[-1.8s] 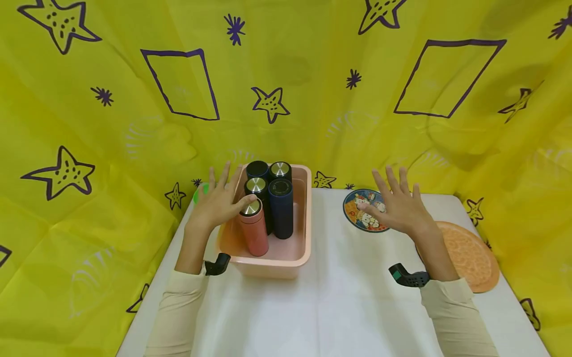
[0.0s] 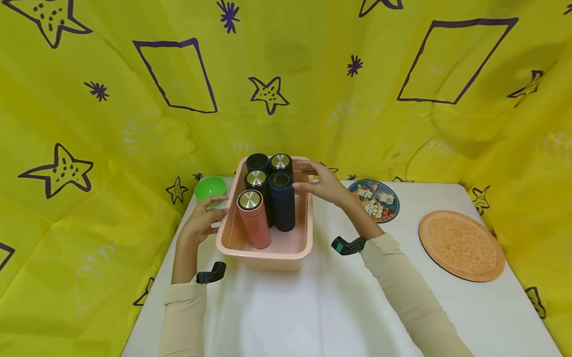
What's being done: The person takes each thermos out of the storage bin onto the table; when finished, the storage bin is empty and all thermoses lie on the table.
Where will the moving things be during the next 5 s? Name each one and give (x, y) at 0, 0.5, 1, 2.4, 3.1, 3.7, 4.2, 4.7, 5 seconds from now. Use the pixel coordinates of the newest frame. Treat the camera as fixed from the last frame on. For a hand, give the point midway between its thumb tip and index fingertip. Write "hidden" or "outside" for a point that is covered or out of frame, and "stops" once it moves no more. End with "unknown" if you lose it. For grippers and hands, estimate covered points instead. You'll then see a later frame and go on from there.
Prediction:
navy blue thermos with black lid: (282, 201) (282, 201) (282, 201) (283, 202) (283, 198) (287, 179) (308, 164) (337, 171) (344, 185)
right hand: (300, 175) (287, 181) (285, 183) (284, 188) (285, 182) (288, 161) (316, 140) (344, 150) (352, 167)

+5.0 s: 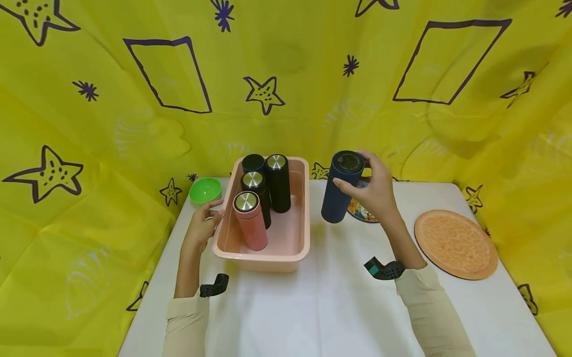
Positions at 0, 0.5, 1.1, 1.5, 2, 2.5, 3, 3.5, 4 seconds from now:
navy blue thermos with black lid: (341, 186) (351, 203) stops
right hand: (349, 168) (359, 187) (363, 190) (364, 190) (364, 190) (362, 190) (364, 189) (367, 181) (363, 164)

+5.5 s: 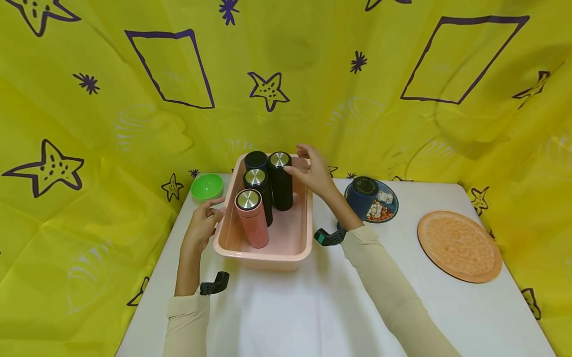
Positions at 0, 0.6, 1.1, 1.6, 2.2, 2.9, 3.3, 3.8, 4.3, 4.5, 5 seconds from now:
black thermos with steel lid: (282, 181) (282, 181) (281, 181) (281, 181) (282, 181) (283, 180) (283, 180) (284, 178) (287, 167) (288, 161) (296, 154)
right hand: (295, 157) (288, 160) (285, 161) (283, 162) (283, 164) (285, 164) (286, 165) (289, 161) (292, 147) (293, 140) (304, 128)

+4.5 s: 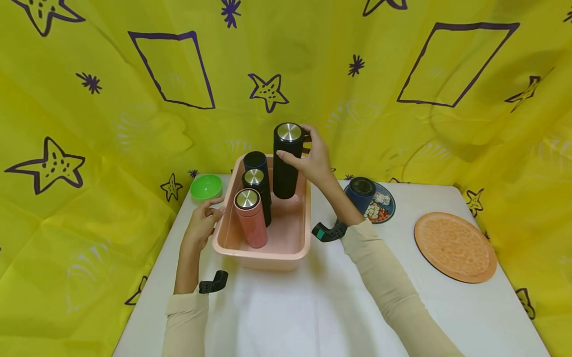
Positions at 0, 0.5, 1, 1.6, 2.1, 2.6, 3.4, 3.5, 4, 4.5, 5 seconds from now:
black thermos with steel lid: (287, 161) (296, 153) (314, 160) (340, 186) (369, 206) (389, 223) (384, 217) (384, 217) (379, 213) stops
right hand: (293, 140) (303, 128) (321, 134) (351, 166) (384, 192) (404, 208) (400, 203) (400, 202) (394, 198) stops

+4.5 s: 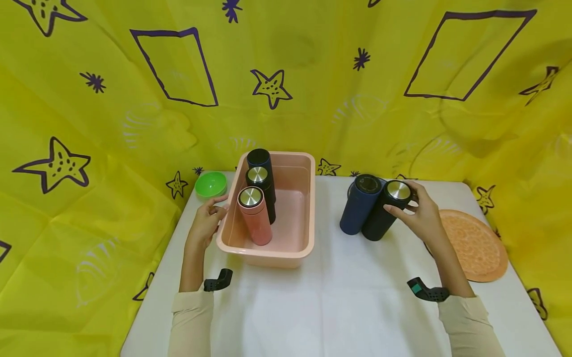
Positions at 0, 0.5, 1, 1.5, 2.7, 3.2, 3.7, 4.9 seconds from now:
right hand: (400, 194) (401, 194) (401, 194) (401, 194) (412, 169) (383, 158) (339, 157) (278, 152)

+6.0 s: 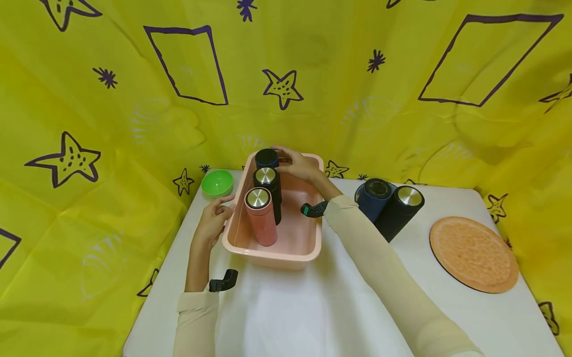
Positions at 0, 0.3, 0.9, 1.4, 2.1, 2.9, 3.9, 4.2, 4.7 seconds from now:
dark navy thermos with black lid: (267, 164) (267, 164) (266, 163) (266, 163) (266, 163) (268, 162) (277, 155) (279, 147) (291, 133)
right hand: (276, 158) (275, 158) (273, 156) (273, 156) (271, 157) (271, 156) (279, 139) (284, 126) (300, 105)

